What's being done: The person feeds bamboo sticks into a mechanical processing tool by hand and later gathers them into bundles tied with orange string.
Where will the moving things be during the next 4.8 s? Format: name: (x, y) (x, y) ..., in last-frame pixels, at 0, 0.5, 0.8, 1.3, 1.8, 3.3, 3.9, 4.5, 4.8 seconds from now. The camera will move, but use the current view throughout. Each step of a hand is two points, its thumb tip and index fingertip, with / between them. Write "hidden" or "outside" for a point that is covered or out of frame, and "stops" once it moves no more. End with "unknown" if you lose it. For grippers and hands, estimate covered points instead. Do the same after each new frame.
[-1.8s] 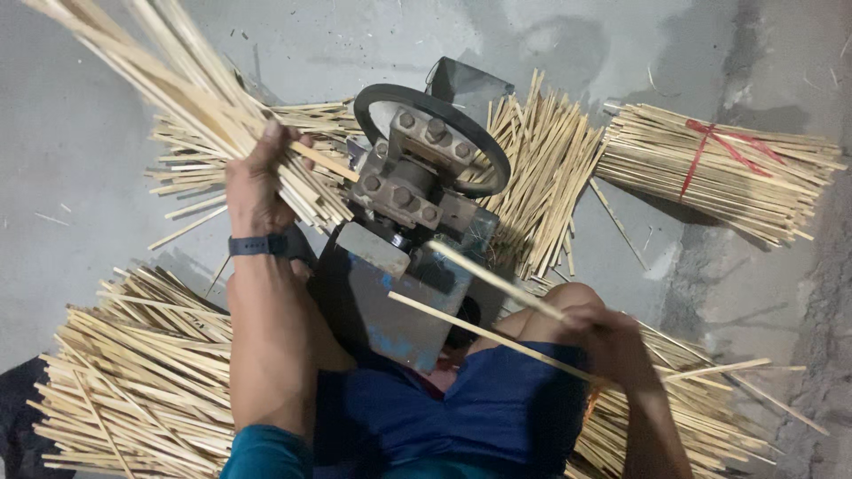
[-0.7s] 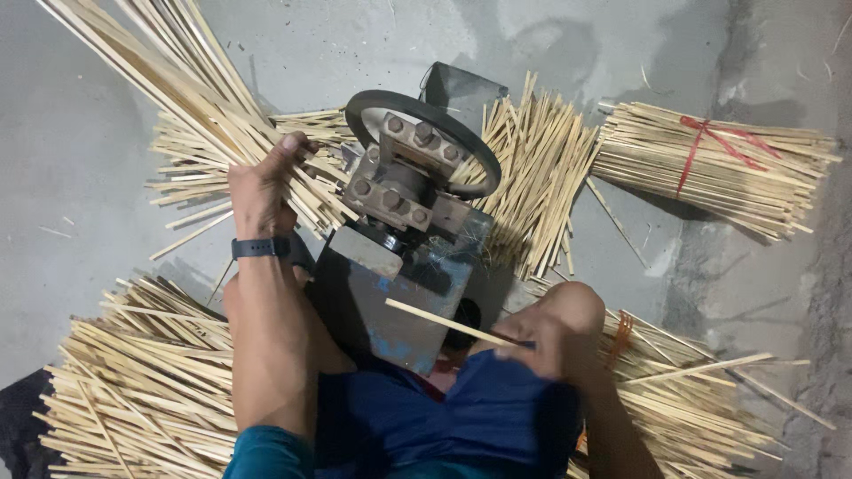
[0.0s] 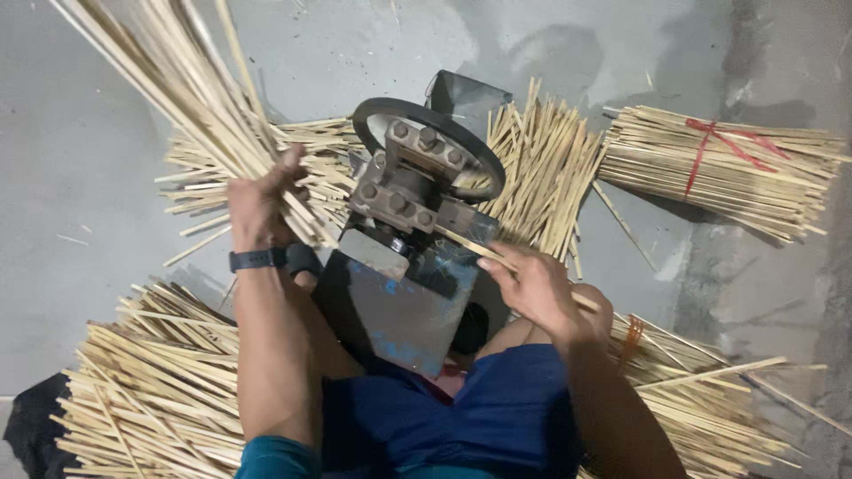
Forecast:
bunch of bamboo sticks: (206, 109) (173, 97) (228, 207) (460, 169) (476, 171) hidden hidden hidden hidden
thin bamboo stick: (623, 224) (623, 224) (623, 224) (623, 224) (598, 217) (675, 444) hidden hidden hidden
left hand: (293, 154)/(277, 147) (260, 131)/(265, 133) (343, 250)/(333, 236) (485, 248)/(467, 237) (440, 267)/(425, 243) (568, 273)/(571, 248) (566, 328)/(566, 303) (557, 333)/(561, 315) (561, 358)/(566, 338)
right hand: (486, 264)/(488, 245) (494, 332)/(496, 315) (551, 327)/(550, 315) (545, 295)/(536, 298) (559, 243)/(577, 239) (572, 424)/(560, 433) (547, 400)/(538, 401) (565, 360)/(552, 403) (574, 364)/(545, 394)

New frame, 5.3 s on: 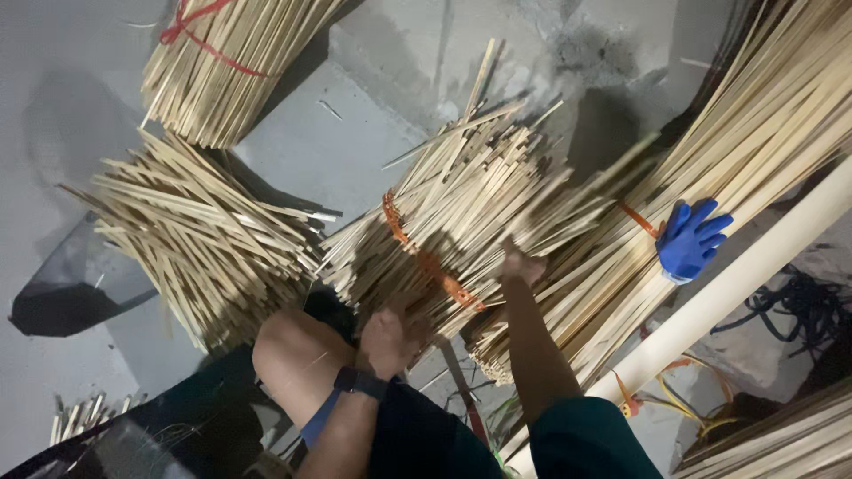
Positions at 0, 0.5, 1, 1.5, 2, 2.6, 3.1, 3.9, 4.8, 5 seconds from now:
thick bundle of bamboo sticks: (552, 220) (563, 194) (530, 101) (294, 225) outside outside outside (352, 340) (371, 359) (371, 359)
left hand: (426, 323)/(413, 294) (512, 310)/(473, 216) (537, 227)/(516, 133) (263, 304)/(259, 259) outside outside outside (320, 415)/(329, 383) outside outside
right hand: (521, 230)/(541, 257) (491, 251)/(509, 240) (467, 142)/(508, 83) unknown

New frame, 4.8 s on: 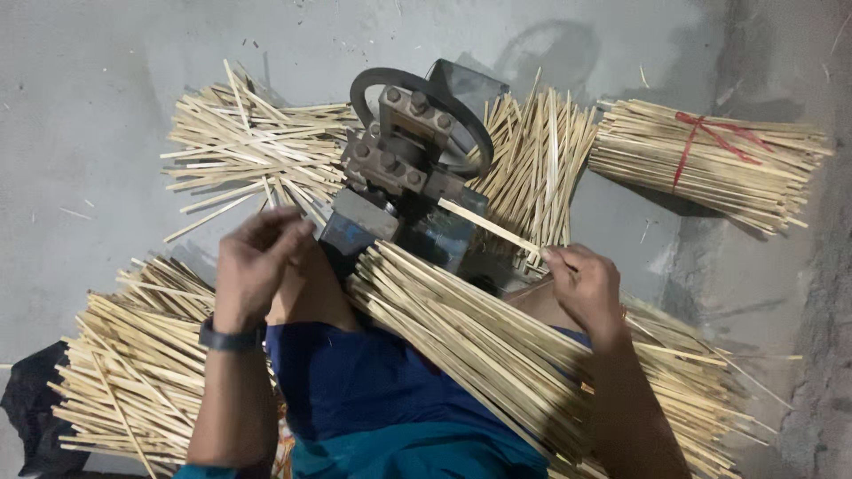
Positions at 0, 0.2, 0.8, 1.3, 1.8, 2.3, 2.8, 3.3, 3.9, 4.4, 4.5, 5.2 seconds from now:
fanned bunch of bamboo sticks: hidden hidden hidden hidden (226, 70) (201, 80) (256, 88) (228, 77) (232, 75) (201, 90) (204, 91) (235, 74)
bamboo stick: (532, 247) (513, 244) (215, 66) (251, 80) hidden hidden hidden hidden hidden hidden hidden hidden
bamboo stick: hidden hidden (499, 286) (506, 231) (236, 78) hidden hidden hidden hidden hidden hidden hidden
bamboo stick: hidden hidden hidden hidden hidden (527, 281) (508, 234) (239, 82) hidden hidden hidden hidden
bamboo stick: hidden hidden hidden hidden hidden hidden hidden (526, 263) (509, 237) hidden hidden hidden
left hand: (309, 232)/(308, 217) (306, 172)/(300, 164) (282, 98)/(297, 93) (280, 96)/(294, 113) (273, 96)/(297, 105) (228, 100)/(258, 99) (291, 93)/(301, 113) (260, 93)/(287, 102) (286, 91)/(298, 106) (238, 94)/(269, 104) (236, 93)/(266, 103) (289, 90)/(293, 105)
right hand: (545, 254)/(544, 257) (510, 240)/(505, 240) (510, 288)/(511, 290) (516, 234)/(513, 244) (506, 298)/(509, 294) (549, 282)/(544, 284) (497, 241)/(491, 228) (552, 268)/(552, 277) (524, 264)/(521, 255) (574, 273)/(575, 271) (559, 262)/(562, 262) (556, 258)/(557, 254)

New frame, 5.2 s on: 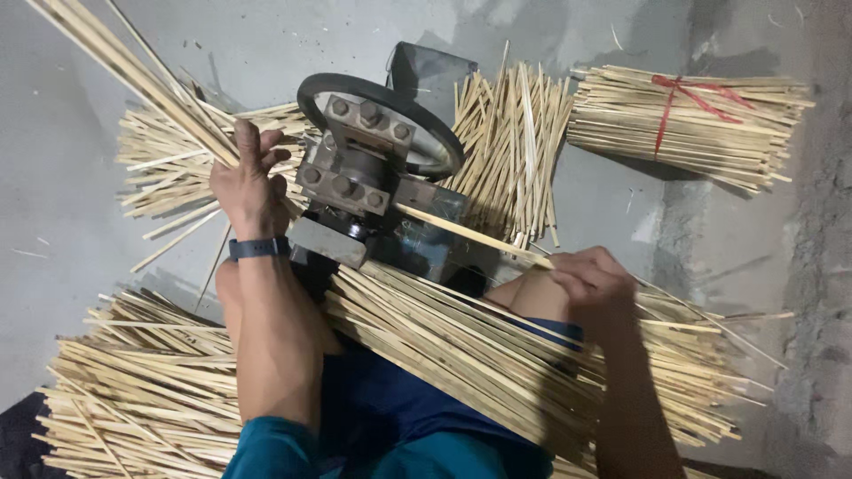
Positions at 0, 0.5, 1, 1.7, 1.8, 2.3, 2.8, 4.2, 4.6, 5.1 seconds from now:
fanned bunch of bamboo sticks: (173, 106) (182, 114) (137, 138) (192, 116) (186, 113) (159, 123) (175, 119) (161, 137) (189, 128) (142, 135)
bamboo stick: (519, 253) (400, 206) hidden hidden hidden hidden hidden hidden hidden hidden
bamboo stick: hidden hidden hidden hidden hidden (542, 281) (499, 251) hidden hidden hidden
bamboo stick: hidden hidden hidden hidden hidden hidden hidden (542, 269) (490, 249) hidden
left hand: (240, 119)/(248, 130) (226, 117)/(249, 129) (170, 135)/(203, 127) (240, 120)/(256, 132) (232, 120)/(253, 131) (203, 126)/(225, 130) (239, 124)/(242, 133) (194, 130)/(218, 134) (245, 128)/(252, 138) (185, 132)/(211, 136)
right hand: (550, 269)/(550, 265) (494, 295)/(492, 285) (562, 283)/(562, 284) (507, 313)/(508, 312) (512, 315)/(512, 313) (567, 291)/(566, 295) (529, 262)/(526, 254) (571, 286)/(566, 285) (501, 276)/(503, 262) (558, 278)/(558, 276)

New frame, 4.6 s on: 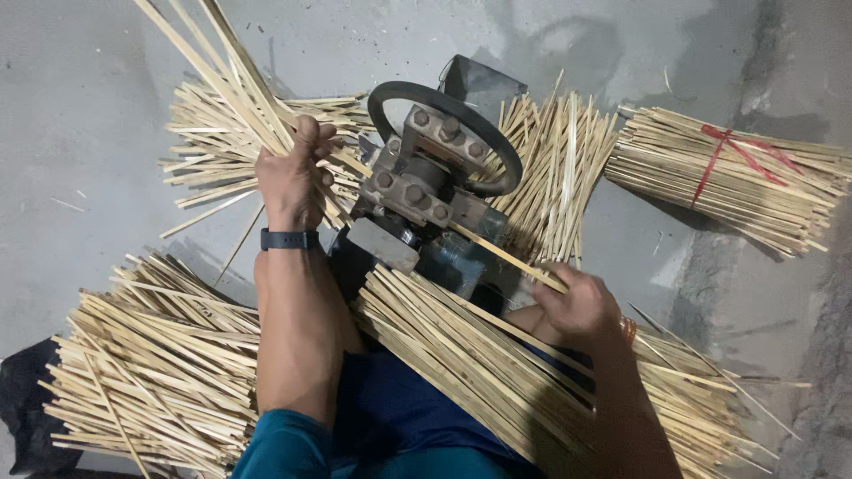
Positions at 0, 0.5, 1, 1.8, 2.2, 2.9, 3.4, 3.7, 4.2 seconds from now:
fanned bunch of bamboo sticks: (253, 106) (206, 107) (247, 107) (241, 106) (247, 100) (250, 97) (203, 107) (207, 103) (239, 93)
bamboo stick: hidden (564, 285) (509, 256) hidden hidden hidden hidden hidden hidden
bamboo stick: hidden hidden hidden hidden hidden hidden (552, 314) (562, 291) (526, 269)
left hand: (308, 114)/(308, 124) (249, 110)/(269, 117) (295, 114)/(302, 124) (282, 109)/(293, 122) (302, 112)/(302, 117) (303, 112)/(304, 124) (253, 108)/(268, 118) (261, 109)/(271, 124) (298, 112)/(295, 114)
right hand: (527, 292)/(530, 278) (583, 301)/(583, 299) (526, 300)/(526, 288) (553, 290)/(554, 279) (544, 284)/(541, 279) (525, 299)/(530, 282) (572, 338)/(564, 334) (586, 318)/(583, 312) (552, 285)/(550, 278)

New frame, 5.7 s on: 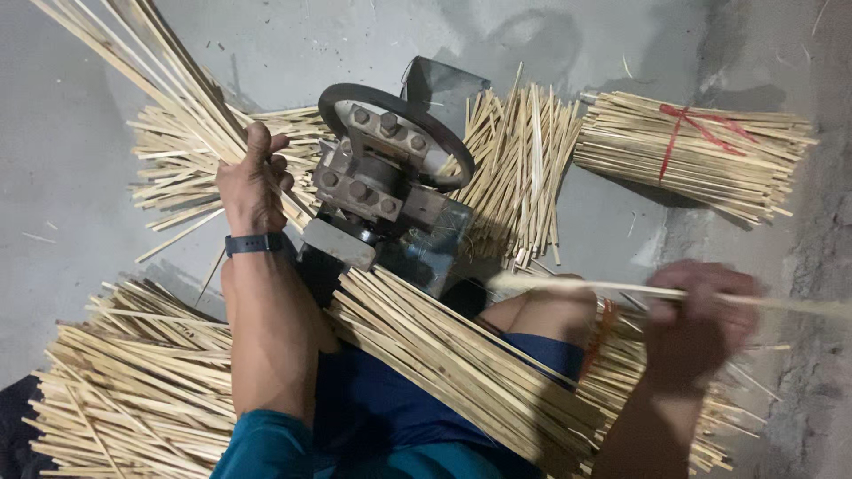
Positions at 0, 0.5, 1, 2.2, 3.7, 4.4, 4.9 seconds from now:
fanned bunch of bamboo sticks: (200, 109) (206, 112) (225, 118) (204, 118) (225, 126) (178, 127) (212, 126)
bamboo stick: (672, 294) (522, 258) hidden hidden hidden hidden hidden
bamboo stick: hidden hidden hidden hidden hidden (509, 264) (492, 256)
left hand: (259, 124)/(259, 131) (259, 127)/(260, 130) (278, 128)/(282, 131) (258, 122)/(251, 125) (278, 130)/(272, 129) (231, 121)/(240, 130) (266, 130)/(261, 130)
right hand: (665, 272)/(655, 294) (534, 247)/(528, 251) (469, 312)/(476, 306) (515, 271)/(510, 258) (484, 305)/(487, 305) (532, 271)/(527, 269) (513, 268)/(511, 263)

